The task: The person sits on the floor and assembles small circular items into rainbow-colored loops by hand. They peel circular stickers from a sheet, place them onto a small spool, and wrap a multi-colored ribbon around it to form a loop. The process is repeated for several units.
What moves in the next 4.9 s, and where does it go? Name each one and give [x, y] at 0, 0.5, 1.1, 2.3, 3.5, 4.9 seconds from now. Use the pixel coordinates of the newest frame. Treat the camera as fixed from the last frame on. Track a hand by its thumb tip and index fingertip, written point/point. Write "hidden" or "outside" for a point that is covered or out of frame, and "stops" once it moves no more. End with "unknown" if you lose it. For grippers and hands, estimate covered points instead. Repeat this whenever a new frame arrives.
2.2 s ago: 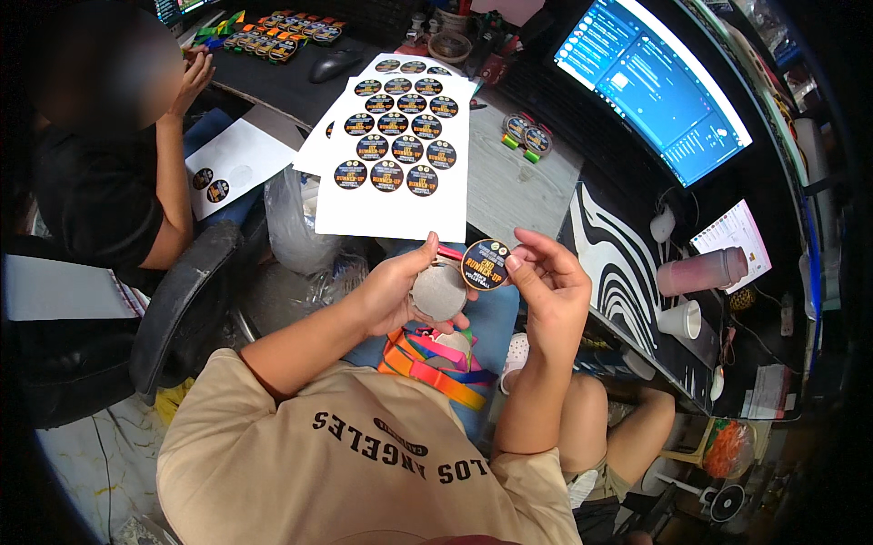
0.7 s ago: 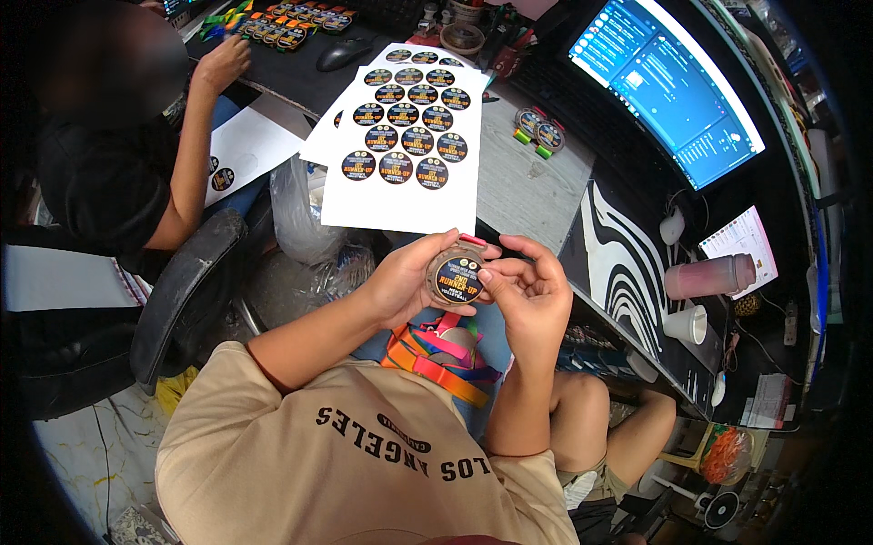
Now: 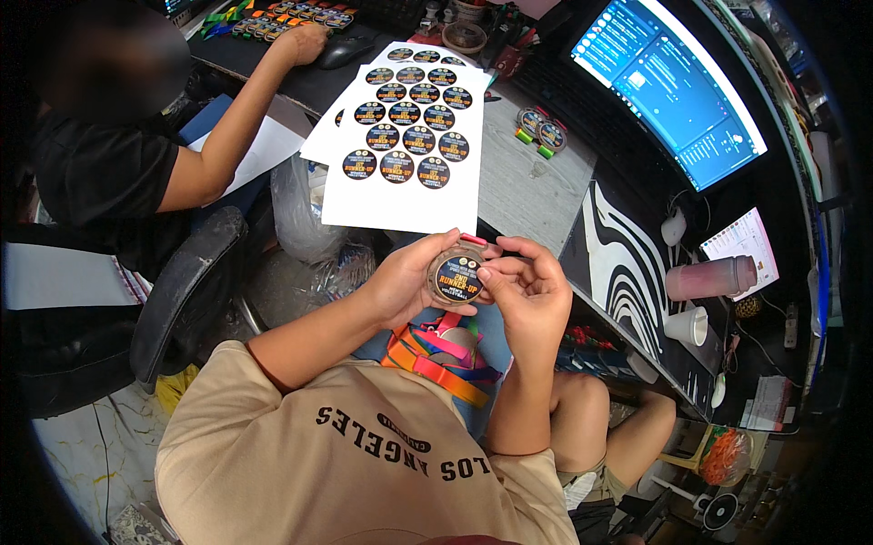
round black runner-up sticker: [460, 278] [457, 277] [457, 268] [459, 260] hidden hidden
metal medal with rainbow ribbon: [457, 274] [457, 274] [457, 267] [459, 260] [455, 357] [451, 380]
left hand: [451, 225]/[488, 250] [451, 233]/[484, 252] [445, 220]/[493, 242] [444, 211]/[493, 230] [443, 358]/[445, 363] [479, 380]/[466, 403]
right hand: [484, 271]/[500, 241] [482, 270]/[494, 246] [479, 295]/[494, 272] [452, 306]/[473, 266] [582, 300]/[559, 300] [483, 401]/[518, 355]

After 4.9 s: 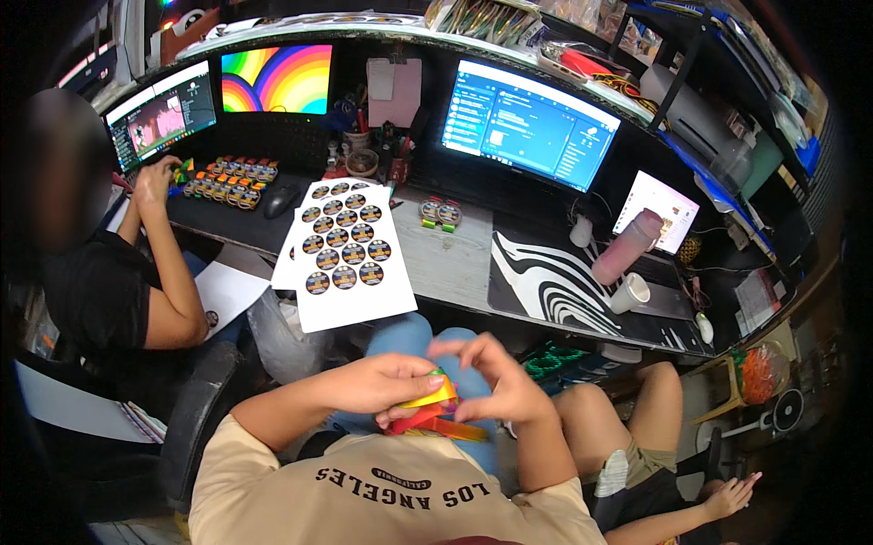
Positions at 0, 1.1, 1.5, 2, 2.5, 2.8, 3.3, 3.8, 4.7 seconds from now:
metal medal with rainbow ribbon: [427, 394] [449, 422] [449, 411] [440, 401] [432, 393] [432, 383] [434, 365] [454, 367] [446, 415]
left hand: [441, 378]/[446, 407] [459, 412]/[452, 442] [461, 397]/[464, 430] [463, 382]/[468, 416] [453, 375]/[464, 410] [445, 363]/[459, 403] [449, 369]/[450, 393] [459, 369]/[476, 318] [478, 356]/[505, 319]
right hand: [460, 404]/[469, 361] [500, 417]/[491, 405] [487, 411]/[488, 399] [462, 401]/[464, 391] [450, 401]/[459, 396] [457, 402]/[466, 402] [485, 400]/[489, 403] [465, 389]/[459, 377] [438, 401]/[447, 391]

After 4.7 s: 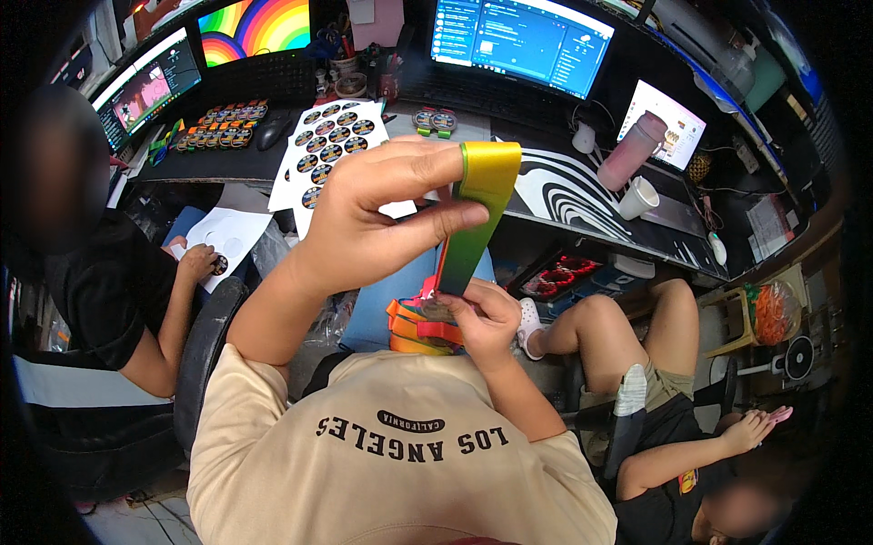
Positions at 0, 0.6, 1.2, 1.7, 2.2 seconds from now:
round black runner-up sticker: hidden hidden [469, 326] [474, 271] [474, 239]
metal medal with rainbow ribbon: [445, 302] [439, 318] [469, 323] [474, 268] [474, 237]
left hand: [467, 213]/[490, 166] [436, 206]/[483, 186] [442, 260]/[474, 268] [468, 271]/[486, 230] [464, 252]/[475, 217]
right hand: [440, 299]/[449, 286] [451, 309]/[454, 305] [501, 282]/[503, 277] [492, 270]/[503, 230] [490, 225]/[510, 201]

